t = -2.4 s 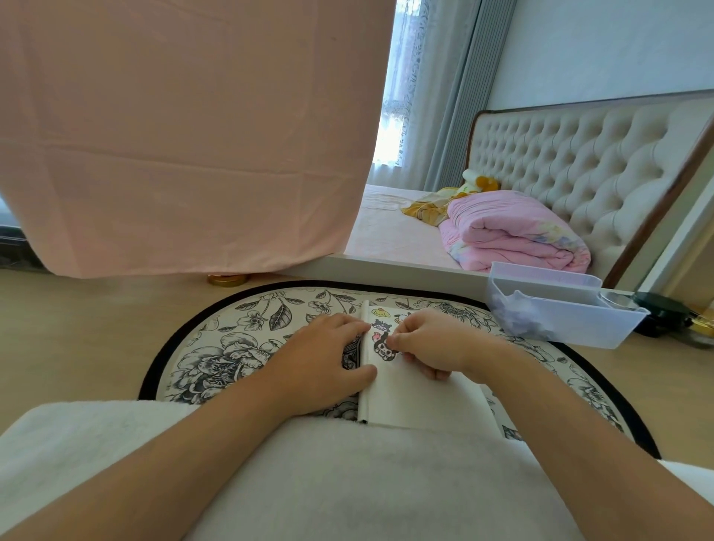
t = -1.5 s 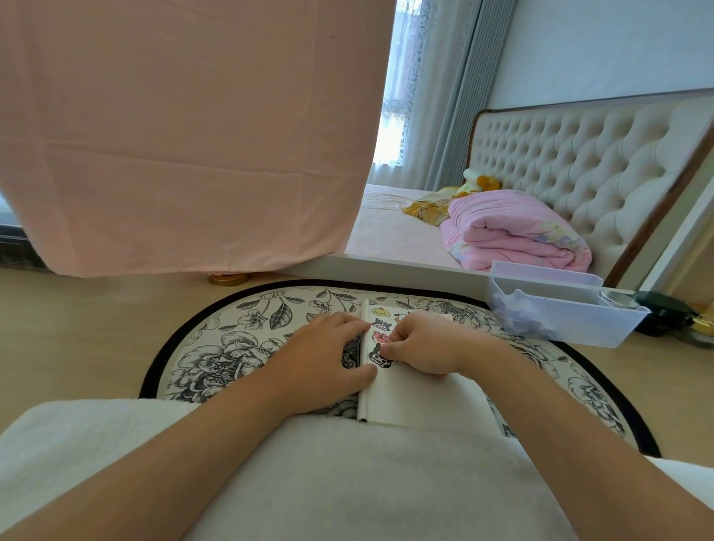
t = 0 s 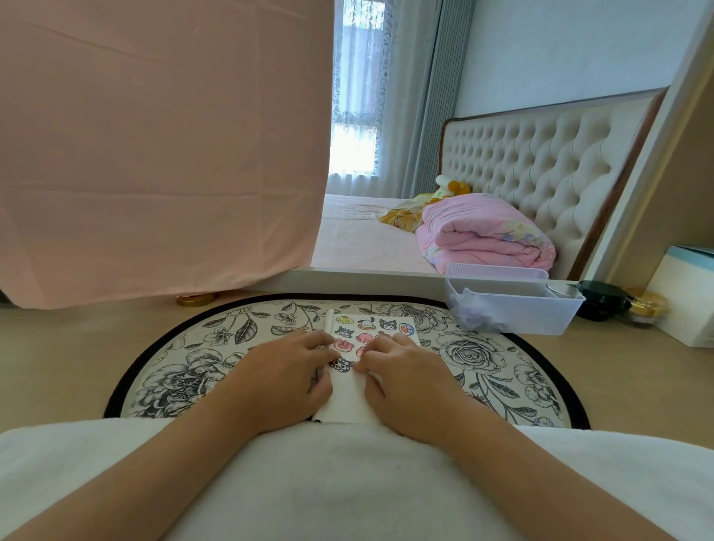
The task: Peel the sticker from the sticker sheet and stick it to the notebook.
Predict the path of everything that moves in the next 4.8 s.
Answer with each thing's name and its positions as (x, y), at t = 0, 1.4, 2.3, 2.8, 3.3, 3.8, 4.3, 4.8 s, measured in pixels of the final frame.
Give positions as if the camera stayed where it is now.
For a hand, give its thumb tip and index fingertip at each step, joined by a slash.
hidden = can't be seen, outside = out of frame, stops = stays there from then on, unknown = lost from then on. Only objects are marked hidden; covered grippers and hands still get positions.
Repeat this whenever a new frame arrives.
pink and white cartoon sticker: hidden hidden hidden hidden hidden (278, 348) (287, 333) (284, 320)
left hand: (330, 367)/(344, 352) (339, 380)/(353, 370) (339, 377)/(342, 372) (310, 342)/(317, 328) (270, 349)/(277, 344) (270, 344)/(281, 343) (282, 331)/(287, 320) (276, 324)/(275, 319)
right hand: (365, 370)/(353, 366) (363, 371)/(348, 366) (364, 375)/(337, 367) (362, 369)/(346, 356) (278, 346)/(279, 337) (281, 336)/(283, 342) (298, 338)/(281, 332) (290, 314)/(285, 324)

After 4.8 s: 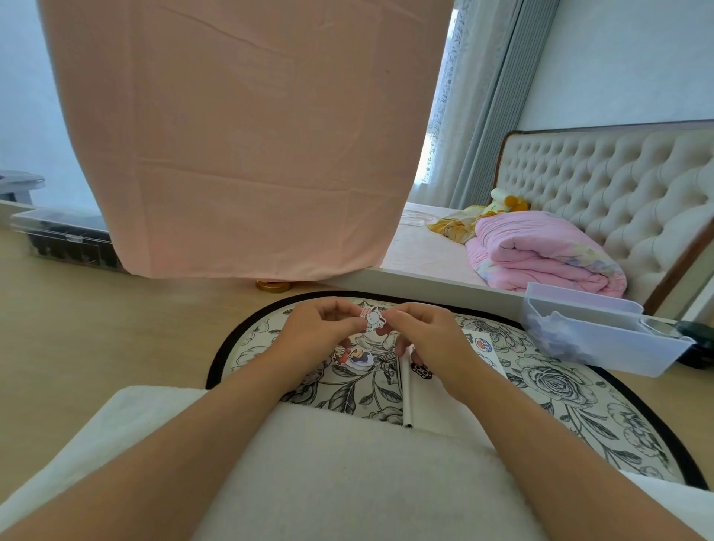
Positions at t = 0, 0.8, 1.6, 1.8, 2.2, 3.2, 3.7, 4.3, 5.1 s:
pink and white cartoon sticker: (375, 319) (447, 330) (453, 333) (452, 331) (447, 327) (452, 332) stops
left hand: (366, 322)/(364, 317) (448, 329)/(450, 334) (452, 333)/(456, 341) (448, 332)/(459, 338) (450, 330)/(455, 334) (452, 334)/(453, 337) (454, 336)/(458, 340) (457, 332)/(460, 340) (449, 328)/(453, 338)
right hand: (383, 315)/(377, 324) (456, 336)/(450, 337) (459, 333)/(459, 337) (461, 333)/(466, 340) (457, 334)/(456, 339) (463, 335)/(459, 346) (463, 337)/(463, 352) (460, 328)/(454, 341) (460, 325)/(454, 335)

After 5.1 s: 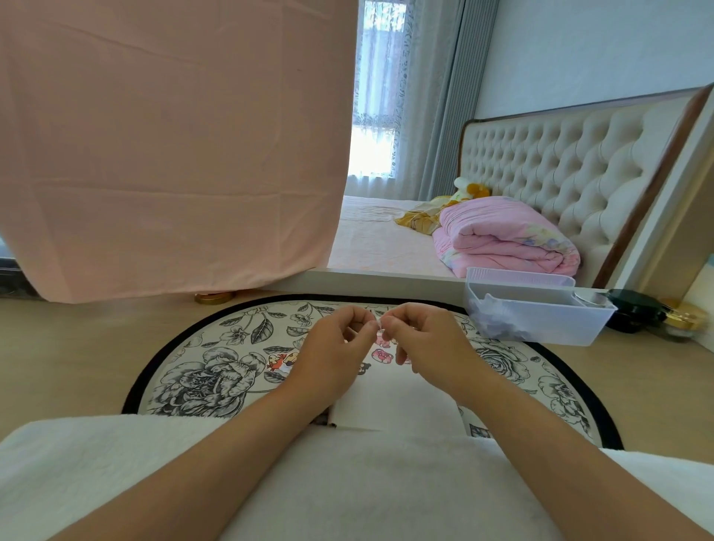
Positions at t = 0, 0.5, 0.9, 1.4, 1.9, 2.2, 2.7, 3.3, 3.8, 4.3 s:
pink and white cartoon sticker: (378, 322) (393, 306) (442, 284) (464, 295) (438, 296) (403, 305) (373, 317) (369, 328) (382, 333) (381, 371)
left hand: (374, 322)/(377, 332) (389, 309)/(393, 316) (447, 284)/(444, 287) (453, 300)/(452, 310) (427, 302)/(434, 311) (397, 313)/(407, 323) (360, 320)/(364, 324) (358, 335)/(357, 344) (362, 328)/(368, 324) (362, 363)/(372, 340)
right hand: (385, 318)/(379, 329) (397, 306)/(394, 311) (446, 283)/(445, 289) (525, 274)/(520, 276) (446, 303)/(446, 293) (403, 313)/(406, 309) (381, 317)/(382, 318) (377, 318)/(378, 311) (391, 323)/(394, 331) (383, 359)/(400, 376)

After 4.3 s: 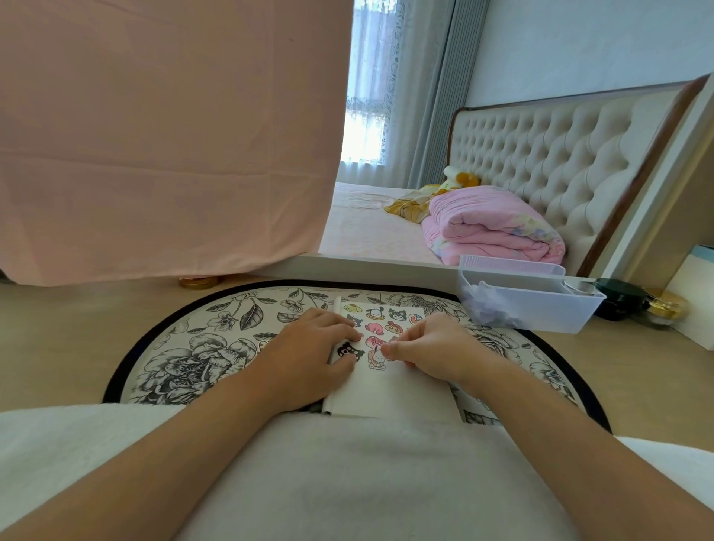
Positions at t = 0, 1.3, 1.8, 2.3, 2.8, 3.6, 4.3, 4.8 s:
round black-outlined cartoon sticker: hidden hidden hidden hidden hidden hidden (280, 339) (295, 328)
left hand: (356, 350)/(366, 327) (379, 370)/(390, 347) (381, 383)/(387, 380) (378, 374)/(369, 381) (375, 377)/(380, 365) (362, 344)/(369, 336) (276, 342)/(282, 331) (281, 321)/(294, 317)
right hand: (377, 346)/(394, 363) (397, 372)/(378, 358) (399, 373)/(379, 350) (409, 376)/(390, 372) (411, 377)/(394, 369) (406, 373)/(391, 352) (275, 344)/(286, 333) (289, 334)/(290, 323)

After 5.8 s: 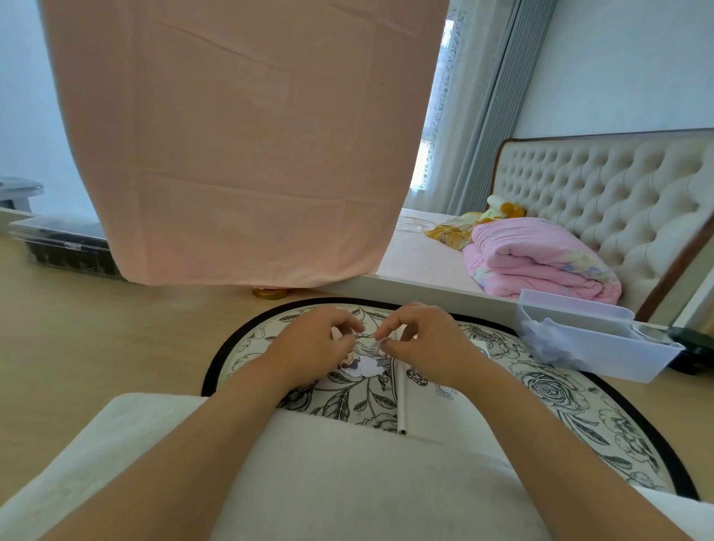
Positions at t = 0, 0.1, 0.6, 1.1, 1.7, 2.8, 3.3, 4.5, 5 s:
round black-outlined cartoon sticker: (380, 344) (385, 341) (412, 336) (471, 338) (469, 338) (462, 336) (465, 337) (468, 334) (490, 319)
left hand: (355, 335)/(366, 330) (364, 329)/(378, 328) (404, 334)/(405, 329) (471, 332)/(470, 336) (464, 333)/(471, 340) (464, 332)/(463, 339) (466, 334)/(464, 341) (461, 327)/(466, 337) (489, 317)/(491, 329)
right hand: (379, 343)/(376, 343) (391, 342)/(381, 339) (425, 338)/(420, 341) (480, 333)/(474, 340) (474, 332)/(474, 340) (473, 332)/(468, 339) (474, 334)/(469, 345) (471, 326)/(466, 334) (498, 316)/(491, 321)

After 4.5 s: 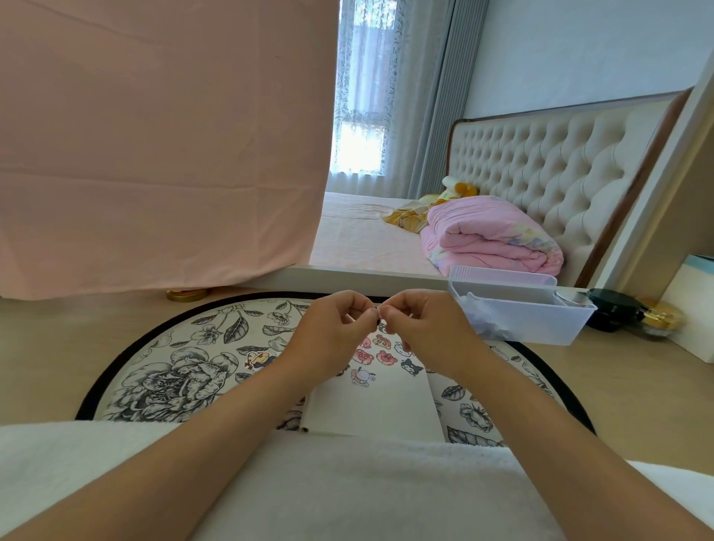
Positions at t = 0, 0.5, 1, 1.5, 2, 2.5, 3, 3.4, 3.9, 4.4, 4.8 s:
round black-outlined cartoon sticker: (379, 318) (399, 300) (437, 288) (444, 292) (419, 299) (382, 305) (368, 307) (367, 320) (394, 331) (391, 374) (389, 375)
left hand: (373, 311)/(378, 320) (398, 297)/(400, 310) (441, 284)/(443, 291) (440, 288)/(438, 300) (406, 300)/(414, 308) (378, 303)/(388, 314) (359, 307)/(362, 313) (361, 316)/(361, 324) (362, 316)/(364, 296) (368, 355)/(378, 342) (368, 355)/(380, 340)
right hand: (383, 309)/(376, 318) (406, 296)/(401, 302) (441, 281)/(439, 291) (493, 266)/(488, 272) (428, 302)/(432, 292) (381, 304)/(385, 302) (378, 305)/(374, 310) (373, 310)/(376, 307) (403, 328)/(403, 336) (390, 364)/(410, 383) (387, 365)/(401, 381)

